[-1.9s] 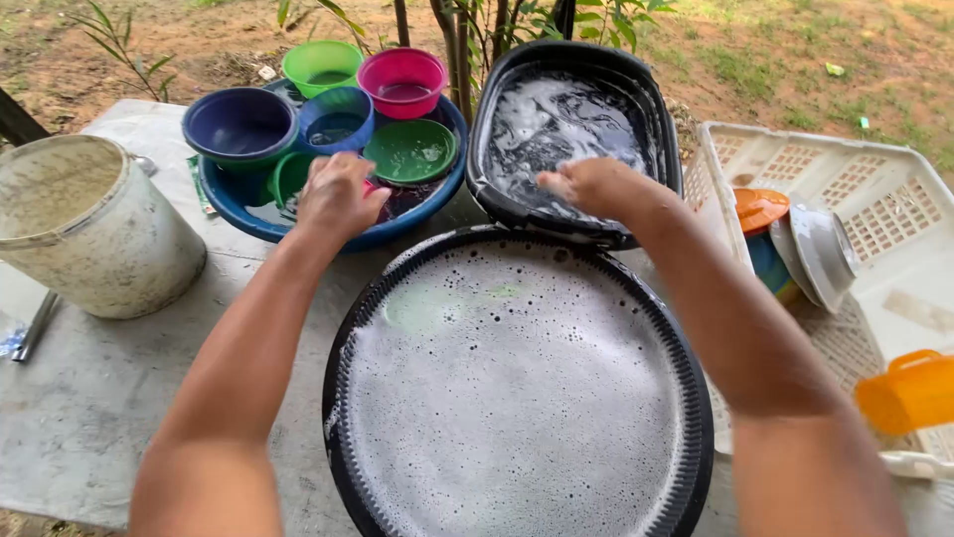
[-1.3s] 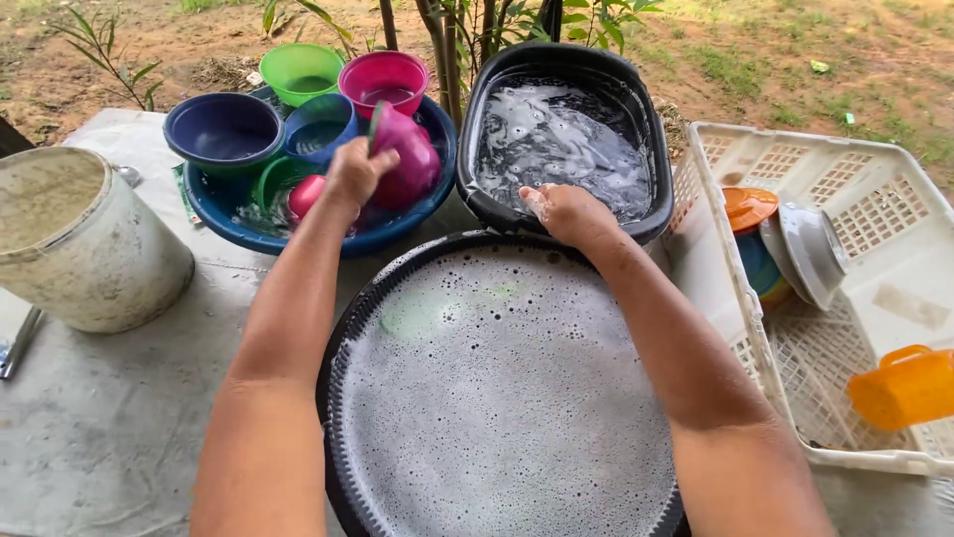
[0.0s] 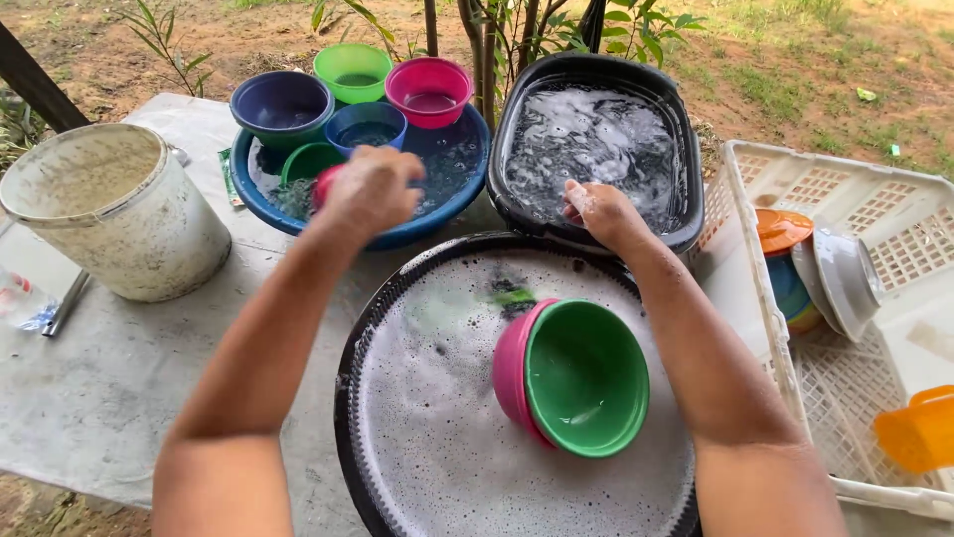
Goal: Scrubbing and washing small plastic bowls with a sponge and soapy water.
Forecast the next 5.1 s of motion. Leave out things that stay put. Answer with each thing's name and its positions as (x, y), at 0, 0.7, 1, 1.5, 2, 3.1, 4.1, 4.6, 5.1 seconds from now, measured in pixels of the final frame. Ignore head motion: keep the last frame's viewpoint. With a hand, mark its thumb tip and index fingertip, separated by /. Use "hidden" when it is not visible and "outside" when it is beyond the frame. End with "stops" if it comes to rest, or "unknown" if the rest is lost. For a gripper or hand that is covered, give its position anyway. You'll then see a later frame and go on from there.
red plastic bowl: (328, 186) (360, 200) (373, 196) (351, 126) (446, 203) (437, 423) stops
translucent pale mint bowl: hidden (370, 154) (381, 156) (383, 146) (444, 162) (422, 426) stops
small translucent blue bowl: (365, 131) (365, 131) (365, 131) (365, 131) (365, 131) (423, 144) (517, 271) (532, 274) (546, 282)
translucent bright green bowl: (307, 169) (307, 169) (307, 169) (307, 169) (307, 169) (307, 169) (398, 194) (436, 198) (441, 293)
left hand: (417, 193)/(416, 175) (378, 165)/(342, 162) (362, 173)/(344, 154) (359, 139)/(357, 122) (405, 180)/(415, 157) (383, 129)/(391, 130) (408, 222)/(400, 213) (393, 169)/(399, 158) (178, 173)/(138, 174)
right hand: (567, 185)/(566, 210) (553, 204)/(557, 208) (551, 207)/(557, 210) (553, 196)/(555, 189) (517, 299)/(538, 312) (549, 171)/(544, 187) (501, 301)/(499, 287) (514, 292)/(517, 289) (516, 281)/(534, 285)

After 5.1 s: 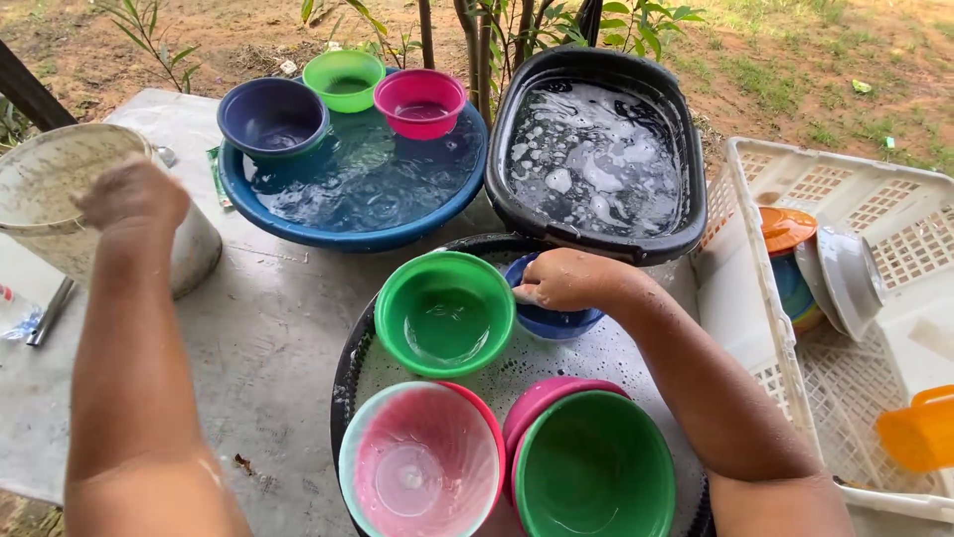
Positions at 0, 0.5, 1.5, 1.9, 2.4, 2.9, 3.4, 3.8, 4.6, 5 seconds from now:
small translucent blue bowl: (553, 297) (552, 293) (554, 273) (538, 269) (524, 201) (576, 235) (563, 194) (561, 199) (570, 200) (560, 203)
worn greenish sponge: hidden hidden (174, 190) (132, 169) (503, 134) (584, 195) (603, 222) (603, 225) (548, 204) (538, 161)
stained white bucket: (101, 213) (189, 255) (165, 266) stops
left hand: (171, 177)/(128, 178) (212, 217)/(210, 235) (145, 145)/(150, 138) (104, 107)/(88, 103) (495, 98)/(508, 102) (591, 227)/(590, 188) (602, 259)/(610, 239) (613, 259)/(615, 236) (543, 215)/(531, 195) (561, 188)/(555, 176)
right hand: (520, 290)/(538, 294) (524, 292)/(542, 292) (543, 331)/(542, 327) (536, 290)/(540, 285) (568, 169)/(547, 167) (581, 188)/(582, 177) (639, 179)/(607, 191) (621, 180)/(604, 193) (641, 155)/(557, 172) (581, 175)/(568, 162)

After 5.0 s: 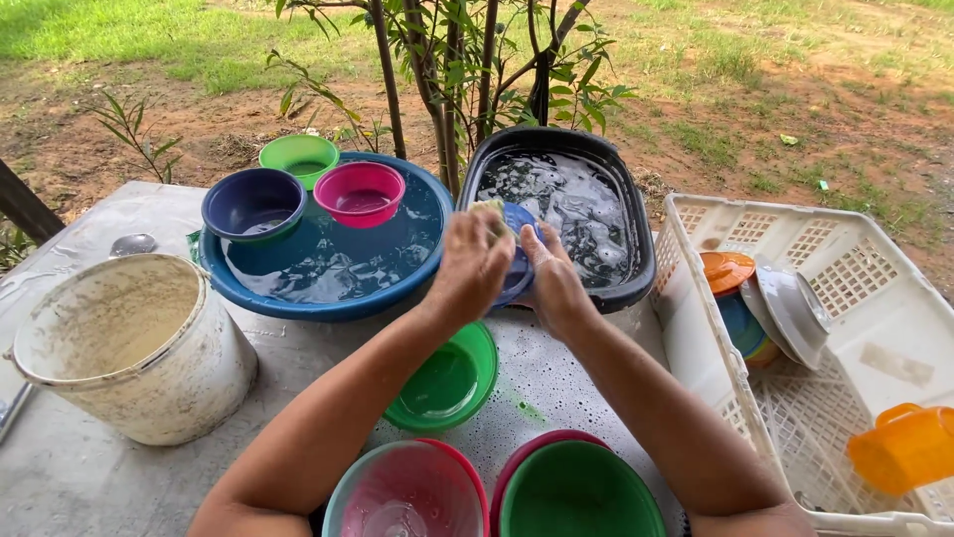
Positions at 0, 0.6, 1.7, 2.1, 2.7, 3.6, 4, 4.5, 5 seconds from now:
small translucent blue bowl: (510, 254) (505, 247) (505, 234) (514, 251) (541, 233) (588, 161) stops
translucent bright green bowl: (438, 374) (438, 374) (438, 374) (438, 374) (438, 374) (454, 356) (495, 279) (500, 269) (510, 254)
worn greenish sponge: (487, 218) (514, 265) (525, 258) (519, 267) (505, 241) (425, 195) (471, 226) (508, 239) (490, 233)
left hand: (510, 240)/(505, 229) (498, 278)/(502, 284) (525, 282)/(527, 271) (512, 287)/(497, 281) (523, 258)/(498, 270) (439, 202)/(427, 225) (483, 233)/(475, 252) (524, 254)/(504, 253) (509, 246)/(496, 243)
right hand: (528, 228)/(517, 216) (535, 216)/(523, 206) (523, 227)/(524, 195) (542, 243)/(523, 209) (589, 197)/(554, 202) (483, 428)/(471, 412) (488, 270)/(479, 257) (508, 251)/(494, 243) (523, 226)/(515, 218)

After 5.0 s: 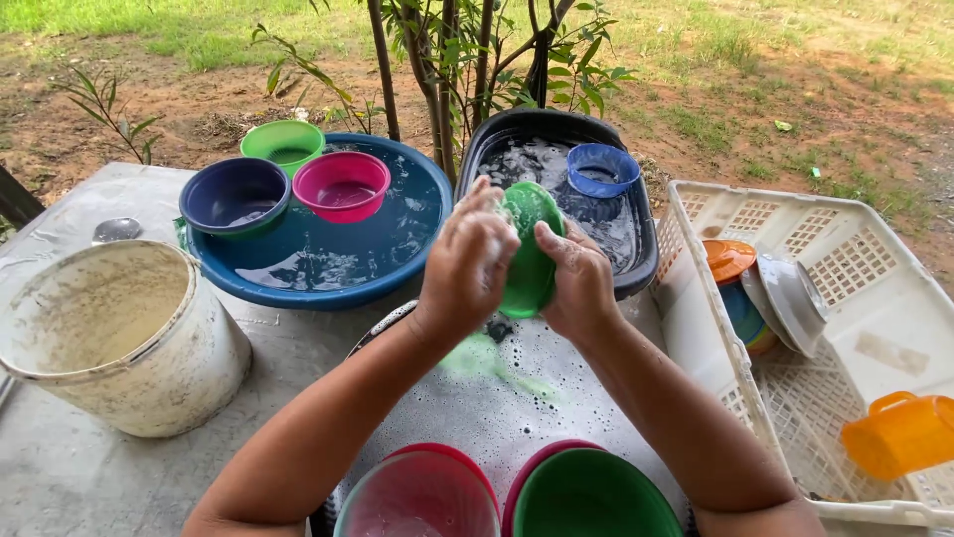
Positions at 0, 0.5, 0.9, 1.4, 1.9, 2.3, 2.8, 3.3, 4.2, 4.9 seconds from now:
translucent bright green bowl: (525, 249) (539, 207) (512, 205) (498, 228) (496, 238) (471, 254) (499, 211) (500, 214) (491, 238) (582, 191)
worn greenish sponge: (496, 224) (473, 228) (462, 221) (505, 229) (514, 273) (496, 233) (512, 239) (519, 228) (512, 260) (450, 204)
left hand: (516, 237)/(503, 235) (505, 250)/(488, 237) (495, 221)/(460, 207) (522, 258)/(529, 242) (524, 270)/(515, 278) (525, 248)/(518, 233) (509, 274)/(520, 251) (506, 268)/(527, 259) (526, 253)/(529, 262) (461, 198)/(463, 202)
right hand: (531, 217)/(523, 208) (618, 188)/(585, 179) (590, 177)/(541, 206) (544, 202)/(533, 177) (543, 208)/(534, 180) (505, 228)/(494, 197) (510, 235)/(537, 178) (521, 222)/(533, 180) (530, 218)/(522, 187) (463, 353)/(474, 335)

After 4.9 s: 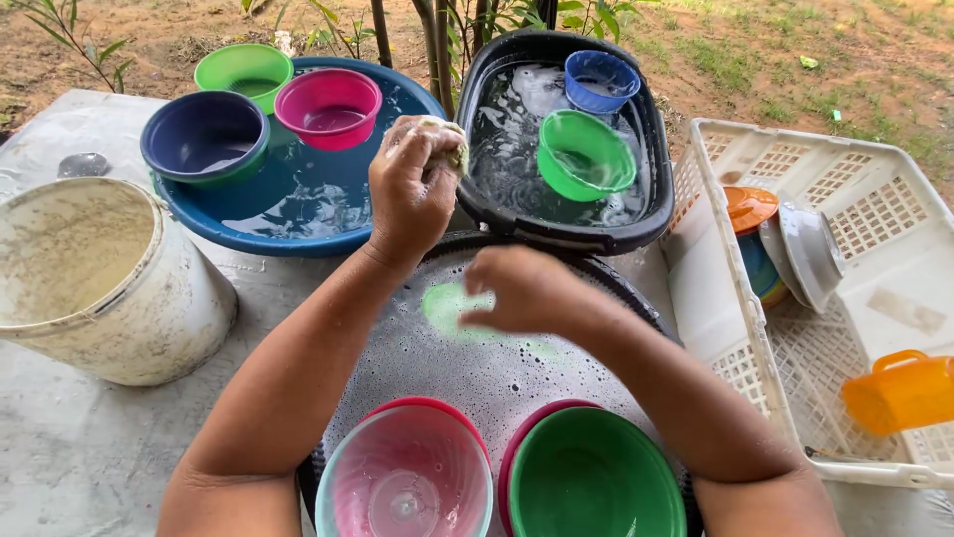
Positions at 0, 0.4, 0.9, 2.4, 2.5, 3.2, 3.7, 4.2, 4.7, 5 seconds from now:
red plastic bowl: (413, 462) (413, 462) (413, 462) (413, 462) (413, 462) (413, 462) (413, 462) (413, 462) (413, 462) (462, 320)
translucent pale mint bowl: (404, 479) (425, 464) (486, 261) (515, 178) (485, 178) (503, 199) (542, 197) (565, 163) (588, 126) (588, 126)
worn greenish sponge: (444, 151) (439, 147) (400, 125) (496, 201) (456, 198) (481, 142) (493, 162) (496, 183) (447, 143) (447, 157)
left hand: (457, 144)/(459, 148) (441, 162)/(452, 147) (400, 126)/(408, 115) (517, 253)/(512, 215) (496, 209)/(486, 173) (514, 125)/(503, 144) (504, 158)/(508, 156) (534, 203)/(537, 183) (478, 161)/(475, 155) (484, 160)/(479, 158)
right hand: (458, 314)/(471, 295) (444, 420)/(432, 397) (522, 224)/(510, 201) (587, 138)/(541, 159) (572, 149)/(529, 154) (535, 184)/(520, 183) (594, 168)/(567, 159) (603, 136)/(583, 142) (459, 339)/(486, 298) (470, 385)/(473, 383)

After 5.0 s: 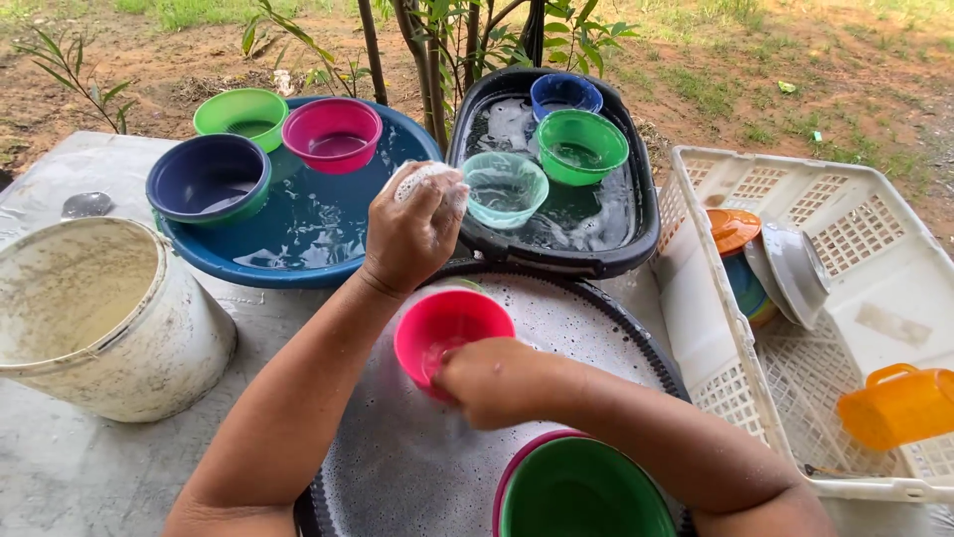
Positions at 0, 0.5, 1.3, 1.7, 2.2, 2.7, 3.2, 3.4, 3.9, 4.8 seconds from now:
nested dark green and magenta bowls: (586, 495) (586, 495) (586, 495) (586, 495) (586, 495) (586, 495) (586, 495) (586, 495) (586, 495) (543, 470)
red plastic bowl: (452, 340) (538, 156) (582, 222) (574, 226) (572, 206) (545, 213) (541, 220) (549, 227) (570, 212) (573, 193)
worn greenish sponge: (432, 185) (544, 196) (549, 210) (542, 193) (487, 178) (555, 247) (549, 237) (518, 200) (557, 269) (529, 260)
left hand: (467, 187)/(462, 185) (577, 212)/(570, 214) (558, 206)/(565, 202) (581, 209)/(575, 210) (528, 161)/(534, 171) (579, 262)/(577, 231) (582, 259)/(579, 253) (531, 214)/(533, 214) (564, 290)/(567, 267) (523, 398)/(523, 380)
right hand: (463, 404)/(466, 402) (548, 224)/(532, 228) (602, 191)/(584, 183) (590, 197)/(575, 195) (630, 197)/(612, 190) (588, 203)/(579, 196) (588, 204)/(577, 178) (597, 205)/(584, 180) (622, 192)/(617, 169) (596, 200)/(613, 175)

